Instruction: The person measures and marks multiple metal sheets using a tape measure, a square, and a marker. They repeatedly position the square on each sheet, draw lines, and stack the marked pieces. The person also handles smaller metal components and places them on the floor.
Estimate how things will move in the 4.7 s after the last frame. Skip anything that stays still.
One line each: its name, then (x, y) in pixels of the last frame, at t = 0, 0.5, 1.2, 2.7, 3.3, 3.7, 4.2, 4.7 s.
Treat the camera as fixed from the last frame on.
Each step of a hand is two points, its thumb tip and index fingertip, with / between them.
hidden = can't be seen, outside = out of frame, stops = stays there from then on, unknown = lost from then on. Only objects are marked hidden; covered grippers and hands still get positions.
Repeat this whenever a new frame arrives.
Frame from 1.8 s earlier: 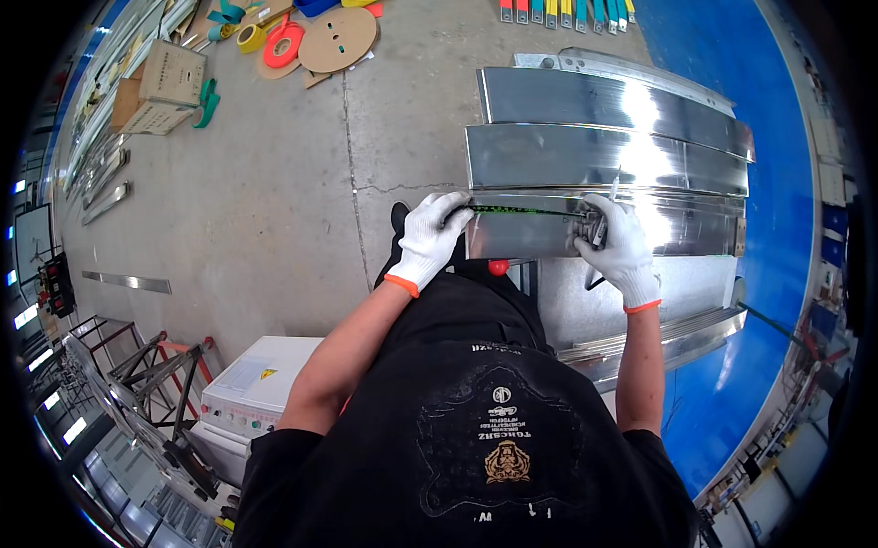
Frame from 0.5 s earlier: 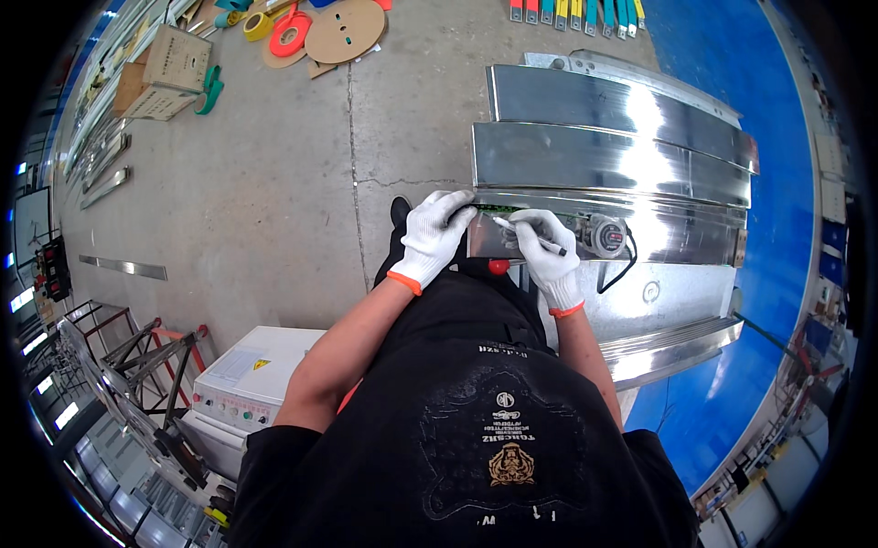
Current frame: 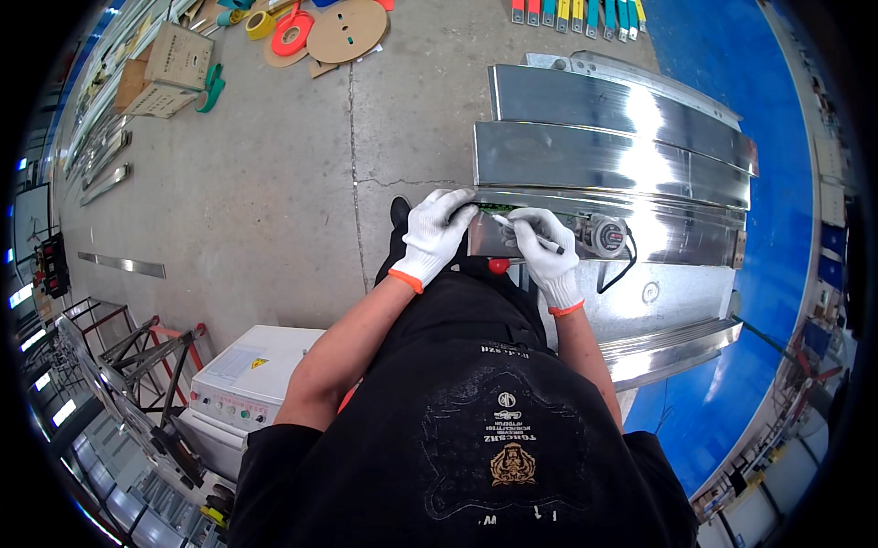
tape measure: (606, 236) (607, 237) (614, 236) (604, 256) (605, 255) (602, 256) (592, 249) (603, 320)
white marker pen: (529, 235) (528, 235) (594, 257) (527, 254) (526, 253) (536, 258) (608, 243) (617, 320)
left hand: (471, 208)/(470, 192) (473, 209)/(470, 193) (474, 208)/(471, 193) (470, 230)/(469, 213) (471, 230)/(470, 213) (470, 230)/(469, 212) (469, 232)/(473, 220) (503, 257)/(512, 247)

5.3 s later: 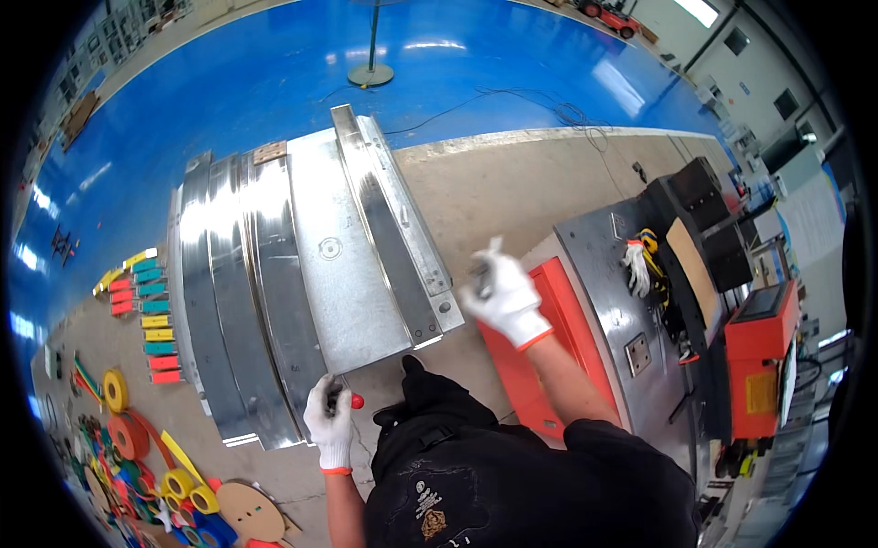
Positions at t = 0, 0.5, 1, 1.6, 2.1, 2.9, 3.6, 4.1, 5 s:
tape measure: (483, 281) (600, 251) (598, 255) (598, 255) (598, 255) hidden hidden hidden hidden
white marker pen: (491, 264) (603, 247) (618, 251) (595, 274) (515, 221) (314, 364) (298, 400) stops
small metal template plate with holes: (270, 152) (270, 152) (270, 152) (254, 147) (254, 461) (321, 418) stops
left hand: (342, 393)/(328, 376) (325, 319)/(297, 307) (287, 173)/(243, 170) (270, 150)/(247, 162) (265, 445)/(241, 450) (359, 421)/(295, 428) (363, 421)/(303, 443) stops
right hand: (469, 289)/(475, 265) (589, 252)/(602, 241) (598, 270)/(609, 253) (578, 283)/(595, 263) (507, 233)/(504, 210) (315, 377)/(296, 371) (346, 400)/(295, 419) stops

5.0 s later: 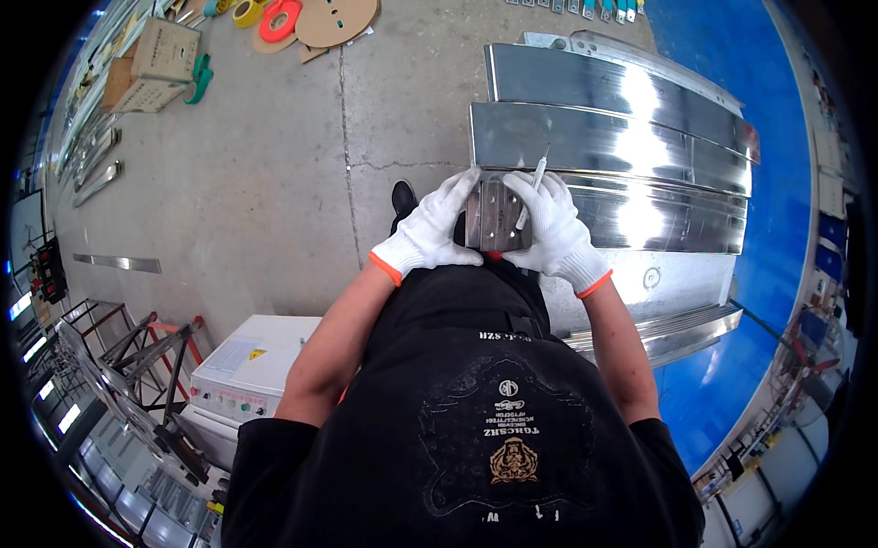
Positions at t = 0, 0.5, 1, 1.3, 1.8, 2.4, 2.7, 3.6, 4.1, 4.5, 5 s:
white marker pen: (531, 193) (535, 193) (533, 193) (533, 192) (534, 192) (533, 193) (536, 194) (534, 229) (518, 224) (515, 194) (551, 220)
left hand: (477, 259)/(476, 167) (484, 258)/(482, 165) (484, 257)/(482, 164) (486, 255)/(483, 163) (482, 255)/(481, 163) (484, 254)/(484, 164) (485, 252)/(487, 167) (485, 251)/(491, 174) stops
right hand: (510, 250)/(508, 179) (515, 254)/(515, 175) (510, 249)/(512, 177) (512, 248)/(512, 176) (511, 247)/(511, 176) (511, 248)/(512, 176) (511, 254)/(515, 175) (520, 228)/(524, 210) (505, 227)/(511, 206) (495, 197)/(502, 188) (537, 219)/(540, 203)

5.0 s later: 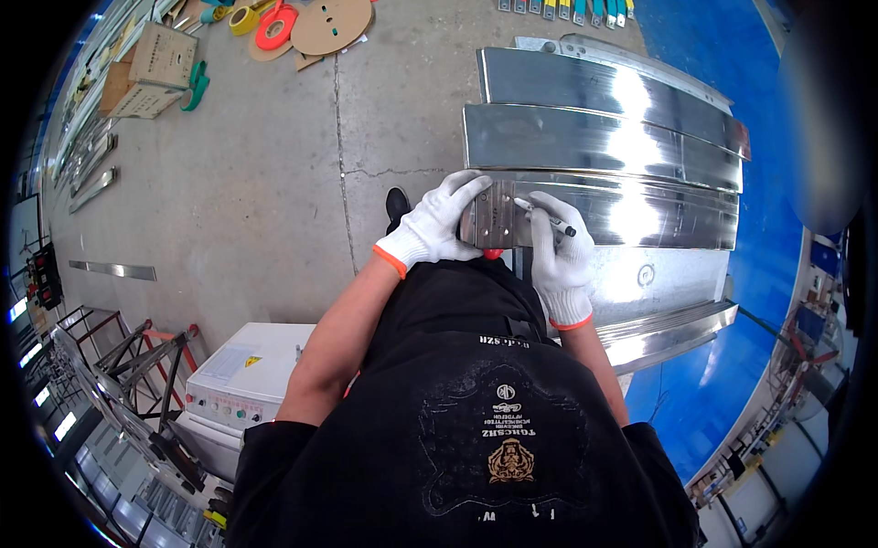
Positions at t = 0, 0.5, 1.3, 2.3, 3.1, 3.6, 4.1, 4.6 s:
white marker pen: (545, 216) (535, 200) (511, 250) (536, 257) (590, 250) (625, 302) (559, 390) (521, 444)
small metal template plate with holes: (488, 215) (488, 214) (488, 213) (487, 214) (489, 212) (508, 224) (507, 229) (564, 354)
right hand: (531, 216)/(533, 200) (520, 198)/(522, 189) (498, 251)/(502, 232) (528, 254)/(528, 237) (567, 245)/(580, 228) (621, 293)/(628, 281) (557, 384)/(574, 378) (517, 432)/(531, 434)

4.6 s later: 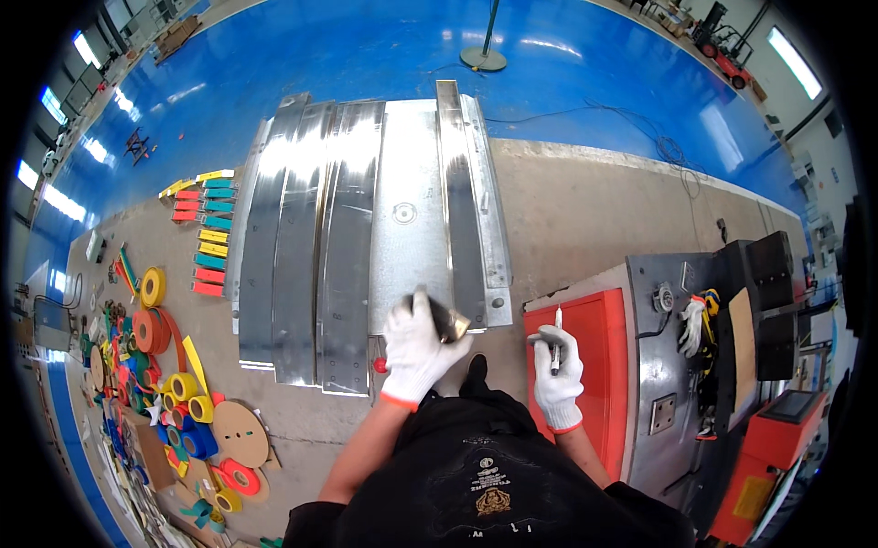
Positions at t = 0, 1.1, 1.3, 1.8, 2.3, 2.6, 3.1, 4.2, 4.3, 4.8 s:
white marker pen: (557, 340) (553, 299) (553, 300) (557, 305) (568, 296) (571, 292) (572, 290) (599, 298) (600, 297) (566, 281)
small metal template plate with holes: (444, 319) (471, 285) stops
long shiny metal sheet: (350, 236) (350, 236) (358, 238) (369, 243) (401, 240) (413, 243) (407, 219) (410, 238) stops
left hand: (464, 334)/(418, 287) (374, 372)/(319, 345) (389, 377)/(335, 347) (402, 370)/(350, 340) (446, 377)/(396, 348) (449, 393)/(399, 361) (438, 351)/(396, 328) (320, 369)/(325, 361) (318, 371)/(323, 363) (326, 361)/(328, 354)
right hand: (543, 345)/(545, 331) (539, 310)/(538, 293) (540, 311)/(539, 294) (543, 315)/(543, 299) (554, 305)/(553, 290) (558, 300)/(557, 285) (560, 299)/(559, 284) (587, 303)/(587, 289) (587, 302)/(586, 288) (555, 287)/(553, 271)

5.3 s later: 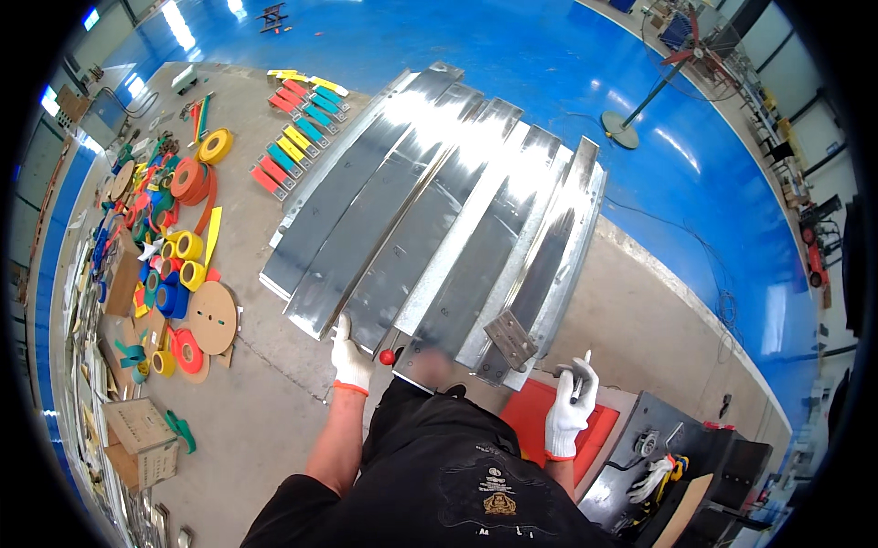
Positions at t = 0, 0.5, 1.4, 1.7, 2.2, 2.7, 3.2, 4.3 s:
tape measure: (646, 443) (646, 443) (646, 443) (646, 443) (646, 443) (656, 435) (620, 358) (402, 295)
white marker pen: (580, 377) (586, 397) (594, 407) (592, 419) (653, 458) (670, 436) (633, 361) (417, 288)
long shiny metal sheet: (369, 210) (369, 210) (369, 210) (369, 210) (369, 210) (369, 210) (369, 210) (360, 228)
left hand: (343, 314)/(348, 310) (350, 314)/(356, 310) (383, 360)/(353, 339) (425, 367)/(411, 336) (422, 353)/(402, 320) (433, 369)/(415, 344) (336, 343)/(296, 323) (313, 357)/(276, 320)
right hand: (567, 375)/(576, 360) (574, 395)/(583, 382) (580, 404)/(589, 392) (581, 416)/(590, 410) (636, 449)/(659, 447) (641, 431)/(661, 426) (617, 365)/(636, 338) (396, 323)/(402, 266)

